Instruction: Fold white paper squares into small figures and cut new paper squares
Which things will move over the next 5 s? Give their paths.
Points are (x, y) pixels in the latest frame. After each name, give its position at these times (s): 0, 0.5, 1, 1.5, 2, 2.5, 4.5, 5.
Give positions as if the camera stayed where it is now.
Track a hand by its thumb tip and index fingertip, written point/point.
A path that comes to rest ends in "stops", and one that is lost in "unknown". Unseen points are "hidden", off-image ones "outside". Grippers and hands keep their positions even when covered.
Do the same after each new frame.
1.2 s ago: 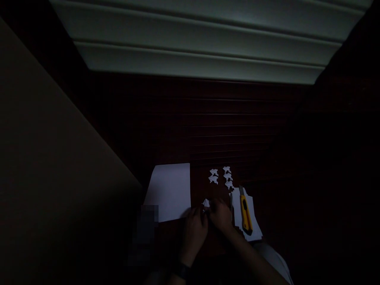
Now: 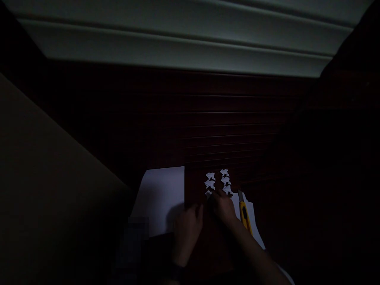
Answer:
left hand: (201, 205)/(199, 209) (143, 275)/(142, 257) (140, 271)/(139, 256) (177, 261)/(177, 246) (182, 260)/(179, 240) (181, 261)/(181, 240) unknown
right hand: (215, 201)/(212, 198) (215, 198)/(214, 198) (217, 200)/(214, 196) (189, 208)/(188, 202) (183, 207)/(181, 204) (180, 210)/(184, 202) (176, 170)/(180, 171) (173, 175)/(175, 176)

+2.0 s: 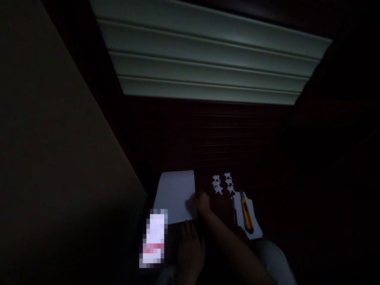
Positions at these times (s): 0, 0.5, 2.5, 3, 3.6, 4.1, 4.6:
white paper sheet: (176, 196) (176, 196) (176, 197) (176, 196) (175, 195) (180, 192) (181, 189)
right hand: (196, 200)/(194, 198) (193, 202)/(196, 197) (188, 172)/(191, 173) (187, 175)/(188, 176) (189, 183)/(186, 190) (182, 192)/(185, 194) (182, 195)/(186, 198)

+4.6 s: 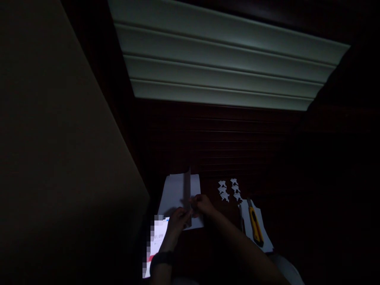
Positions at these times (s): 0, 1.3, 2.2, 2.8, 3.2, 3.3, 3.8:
white paper sheet: (187, 194) (189, 196) (186, 192) (181, 194) (179, 193) (179, 197) (180, 197)
left hand: (193, 209)/(190, 216) (191, 214)/(189, 218) (193, 214)/(192, 214) (188, 216)/(187, 213) (189, 222)/(190, 223) (198, 231)/(200, 234) (203, 233)/(202, 217)
right hand: (189, 200)/(193, 204) (197, 204)/(198, 200) (192, 210)/(192, 212) (194, 210)/(197, 212) (192, 204)/(194, 211) (190, 203)/(193, 210) (190, 201)/(191, 207)

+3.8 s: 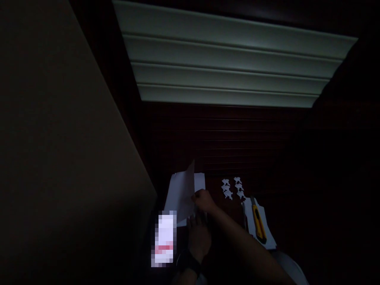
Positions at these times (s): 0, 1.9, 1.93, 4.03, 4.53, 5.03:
white paper sheet: (184, 194) (234, 238) (236, 240) (219, 201) (223, 214) (225, 216)
left hand: (207, 228)/(206, 213) (214, 227)/(214, 219) (214, 227)/(214, 219) (208, 189)/(205, 188) (215, 194)/(212, 187) (215, 193)/(212, 187)
right hand: (194, 198)/(194, 203) (271, 244)/(265, 248) (274, 248)/(266, 250) (241, 193)/(236, 178) (229, 190)/(228, 187) (229, 192)/(227, 189)

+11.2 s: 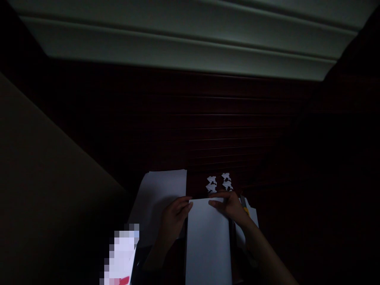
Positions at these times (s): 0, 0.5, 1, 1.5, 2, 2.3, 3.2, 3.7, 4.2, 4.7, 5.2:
right hand: (211, 202)/(210, 198) (211, 202)/(210, 198) (211, 203)/(210, 198) (212, 203)/(210, 198) (212, 202)/(211, 198) (211, 202)/(211, 197) (215, 196)/(215, 196) stops

